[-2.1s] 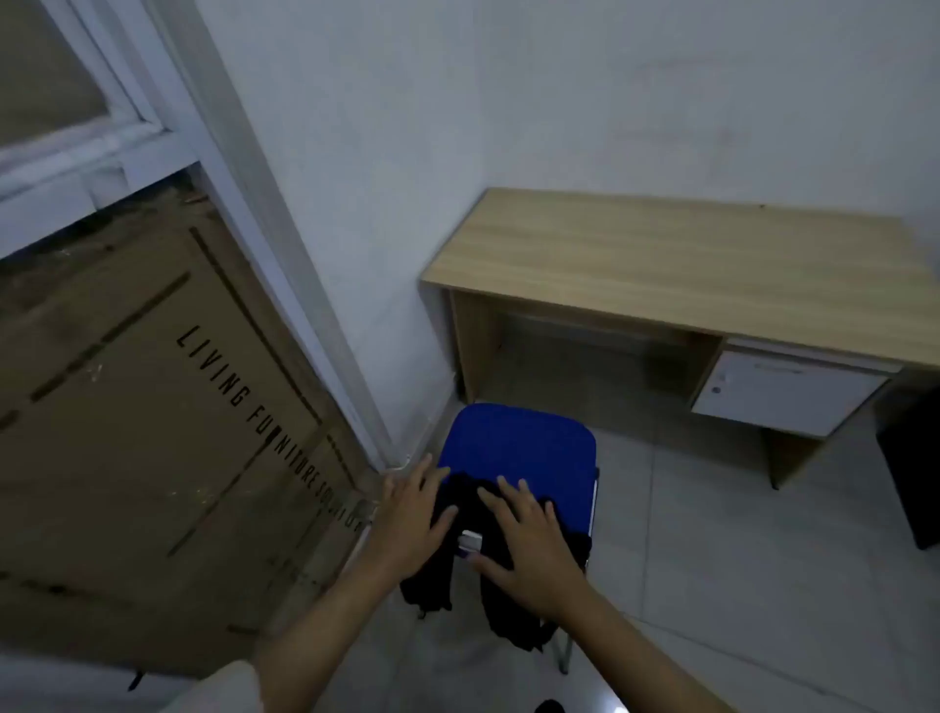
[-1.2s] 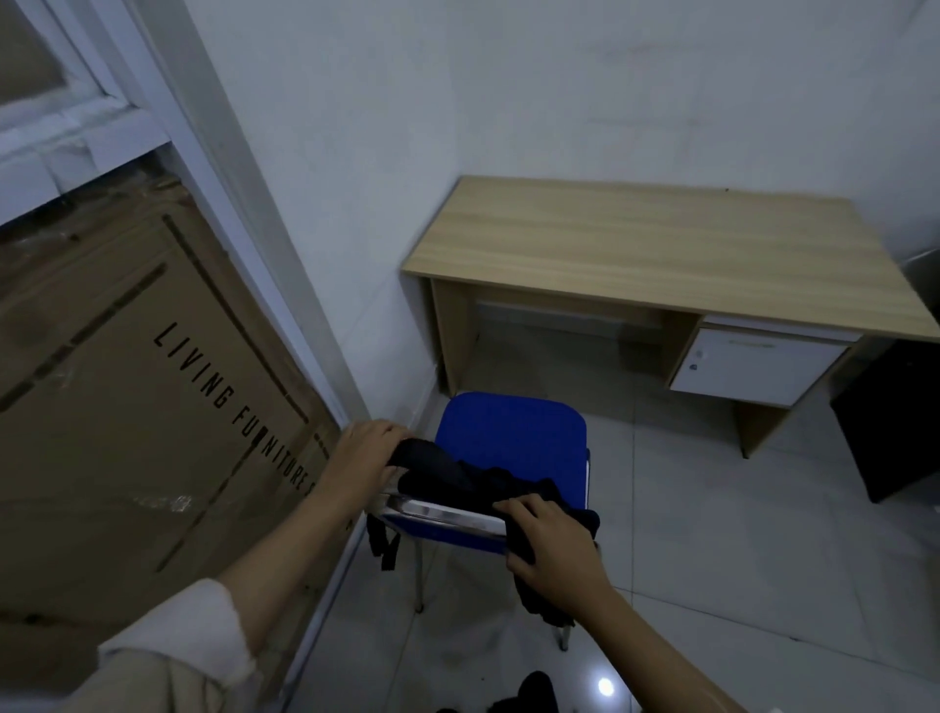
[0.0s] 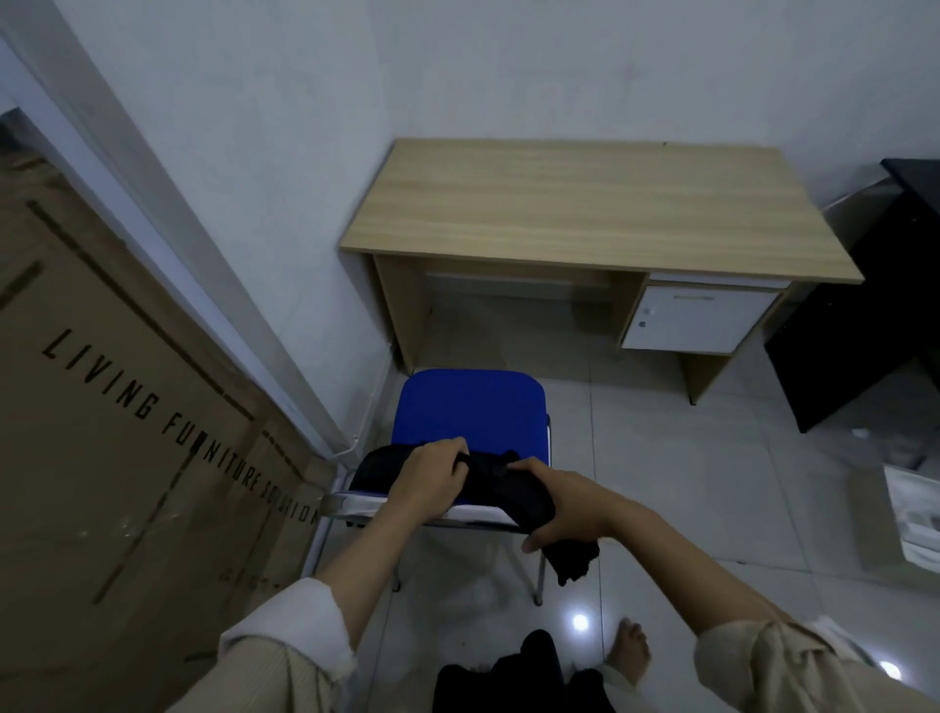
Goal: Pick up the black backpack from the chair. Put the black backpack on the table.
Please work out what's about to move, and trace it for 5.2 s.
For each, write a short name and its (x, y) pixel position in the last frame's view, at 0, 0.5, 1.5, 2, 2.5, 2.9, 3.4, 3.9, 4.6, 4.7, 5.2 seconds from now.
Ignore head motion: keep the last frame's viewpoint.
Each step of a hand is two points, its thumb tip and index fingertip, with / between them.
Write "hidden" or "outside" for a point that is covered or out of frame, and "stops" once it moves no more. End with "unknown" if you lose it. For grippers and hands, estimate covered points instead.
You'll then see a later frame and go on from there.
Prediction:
black backpack: (477, 478) (479, 470) (678, 338) (795, 290) (818, 197) (785, 132) (761, 133) (766, 133) (733, 161) (735, 156) (718, 168)
left hand: (462, 459)/(462, 468) (464, 442)/(461, 451) (722, 151)/(694, 190) (824, 169)/(807, 87) (862, 202)/(807, 139) (771, 105)/(776, 67) (766, 73)/(781, 39) (749, 85)/(744, 78) (731, 154)/(709, 138) (753, 177)/(734, 154) (692, 207)/(715, 179)
right hand: (520, 544)/(508, 466) (573, 467)/(572, 421) (705, 287)/(764, 217) (825, 197)/(830, 184) (857, 91)/(872, 75) (860, 22)/(841, 32) (808, 126)/(833, 131) (815, 106)/(813, 126) (757, 151)/(780, 131) (743, 171)/(755, 150) (724, 183)/(723, 174)

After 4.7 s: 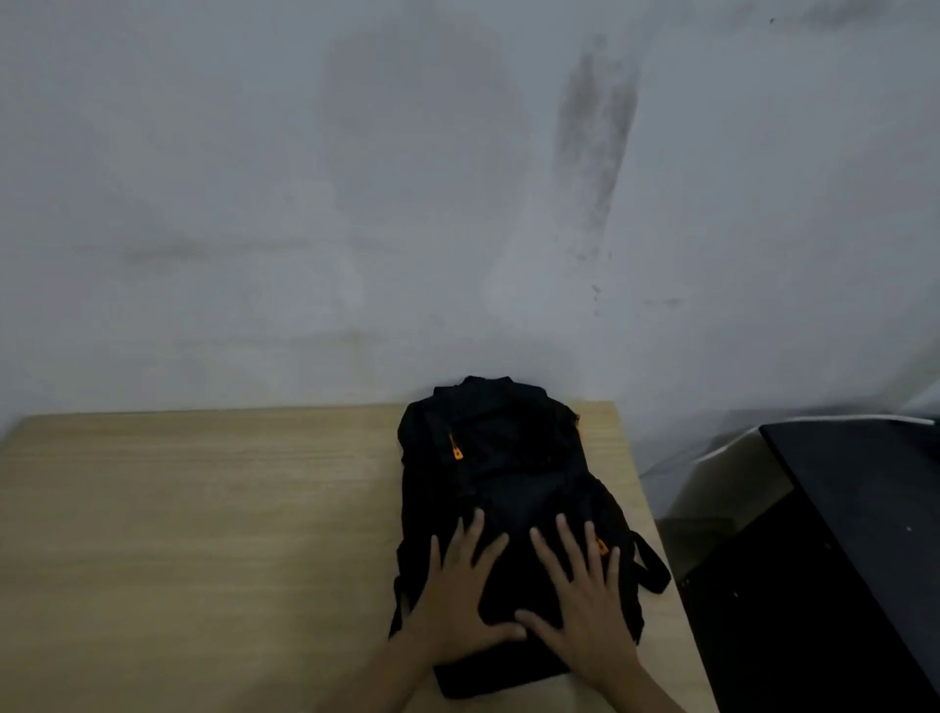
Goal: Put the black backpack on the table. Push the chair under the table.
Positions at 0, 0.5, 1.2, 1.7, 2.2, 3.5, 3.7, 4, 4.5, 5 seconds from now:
black backpack: (514, 526) (506, 508) (498, 512) stops
left hand: (531, 630)/(508, 531) (459, 611)/(497, 541) (440, 654)/(459, 581) outside outside unknown
right hand: (515, 604)/(540, 531) (489, 614)/(507, 541) (507, 640)/(513, 570) outside/(487, 712) outside unknown

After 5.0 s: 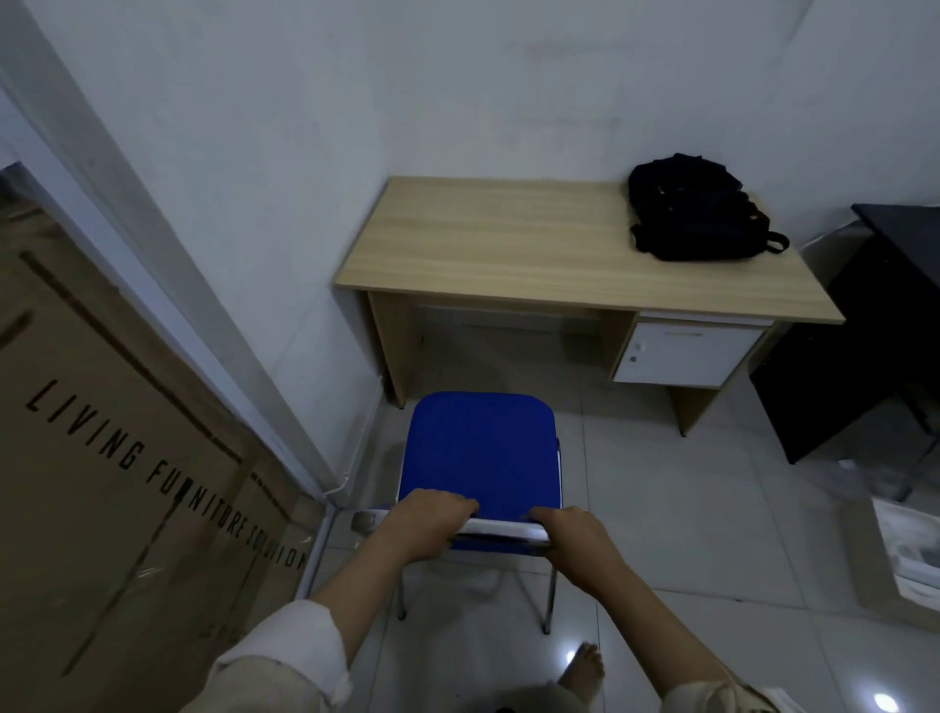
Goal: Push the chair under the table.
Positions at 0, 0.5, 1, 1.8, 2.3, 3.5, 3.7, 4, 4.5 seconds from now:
blue chair with metal frame: (479, 470) (489, 416) (495, 348) (516, 300) (511, 295) (503, 278) (503, 278) (503, 277) (502, 285)
left hand: (451, 526)/(467, 513) (479, 462)/(486, 449) (492, 390)/(504, 365) (536, 326)/(522, 285) (523, 311)/(499, 304) (514, 281)/(496, 272) (514, 281)/(496, 271) (514, 280)/(496, 271) (519, 274)/(511, 235)
right hand: (531, 540)/(522, 520) (512, 483)/(508, 443) (493, 399)/(502, 358) (514, 333)/(522, 286) (509, 321)/(509, 285) (509, 286)/(515, 272) (507, 284)/(515, 272) (505, 284)/(517, 273) (507, 283)/(515, 251)

